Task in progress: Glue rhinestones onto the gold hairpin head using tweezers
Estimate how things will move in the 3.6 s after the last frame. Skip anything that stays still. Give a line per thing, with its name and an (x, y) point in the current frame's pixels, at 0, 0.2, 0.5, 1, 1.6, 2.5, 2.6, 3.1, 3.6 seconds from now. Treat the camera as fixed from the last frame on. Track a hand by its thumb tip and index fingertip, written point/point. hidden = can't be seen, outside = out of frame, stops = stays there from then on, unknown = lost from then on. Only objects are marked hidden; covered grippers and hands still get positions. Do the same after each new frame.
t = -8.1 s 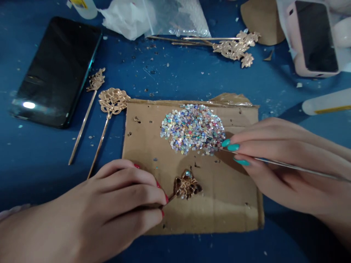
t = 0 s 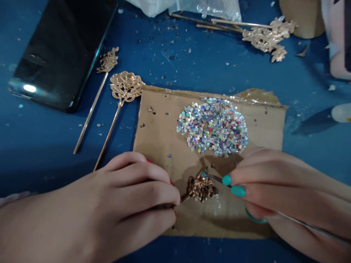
metal tweezers: (280, 213) (279, 214) (279, 214) (279, 213) (277, 212) (274, 204) (274, 205) (276, 203) (277, 202)
left hand: (157, 207)/(174, 216) (157, 209)/(174, 216) (161, 218)/(176, 216) (162, 222)/(175, 220) (162, 216)/(176, 216) (161, 217)/(176, 219) (162, 220)/(175, 220) (161, 217)/(174, 219) (161, 214)/(177, 216)
right hand: (253, 218)/(239, 205) (250, 217)/(237, 201) (250, 215)/(233, 200) (250, 216)/(234, 198) (248, 213)/(232, 196) (258, 207)/(239, 189) (258, 207)/(240, 191) (257, 213)/(241, 193) (252, 201)/(242, 196)

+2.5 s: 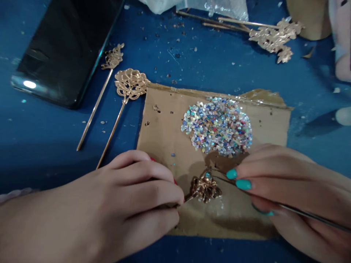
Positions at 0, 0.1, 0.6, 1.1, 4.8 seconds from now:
metal tweezers: (282, 205) (282, 206) (283, 205) (283, 204) (313, 145)
left hand: (164, 217)/(179, 219) (164, 219)/(178, 220) (164, 216)/(177, 219) (164, 213)/(180, 216) (162, 210)/(178, 217)
right hand: (266, 208)/(244, 190) (265, 209)/(246, 191) (263, 214)/(246, 194) (258, 202)/(247, 197) (265, 132)/(294, 173)

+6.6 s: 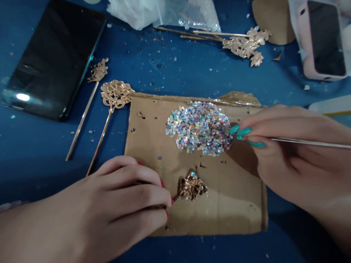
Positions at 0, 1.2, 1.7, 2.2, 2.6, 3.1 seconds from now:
metal tweezers: (282, 140) (278, 143) (278, 144) (277, 145) (280, 148) (264, 215)
left hand: (151, 222)/(164, 226) (152, 222)/(166, 225) (150, 211)/(166, 220) (152, 218)/(166, 221) (151, 219)/(167, 224) (152, 224)/(164, 224)
right hand: (246, 133)/(248, 158) (244, 131)/(237, 152) (245, 133)/(237, 155) (244, 134)/(239, 146) (240, 142)/(241, 149) (246, 215)/(237, 199)

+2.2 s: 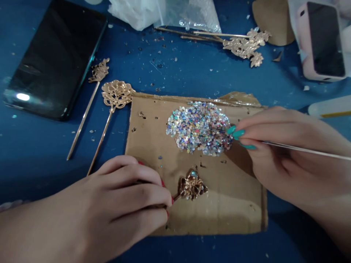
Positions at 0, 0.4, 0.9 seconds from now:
metal tweezers: (277, 145) (280, 148) (263, 214)
right hand: (244, 134)/(239, 146) (240, 142)/(241, 149) (246, 214)/(237, 198)

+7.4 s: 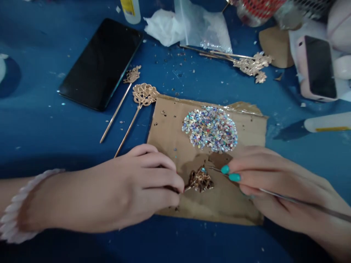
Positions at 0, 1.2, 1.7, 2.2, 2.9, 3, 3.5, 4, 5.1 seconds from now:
metal tweezers: hidden (250, 160) (243, 154) (243, 155) (255, 149) (256, 149) (255, 150) (248, 141) (302, 89)
gold hairpin with rhinestone-decorated filigree head: (201, 180) (199, 168) (195, 164) (193, 164) (195, 162) (195, 161) (198, 166) (196, 166) (195, 163)
left hand: (167, 198)/(178, 207) (170, 194)/(176, 186) (167, 185)/(191, 180) (167, 186)/(192, 183) (166, 186)/(191, 182) (167, 186)/(192, 183) (167, 186)/(194, 186) (167, 189)/(194, 188) (143, 103)/(143, 72)

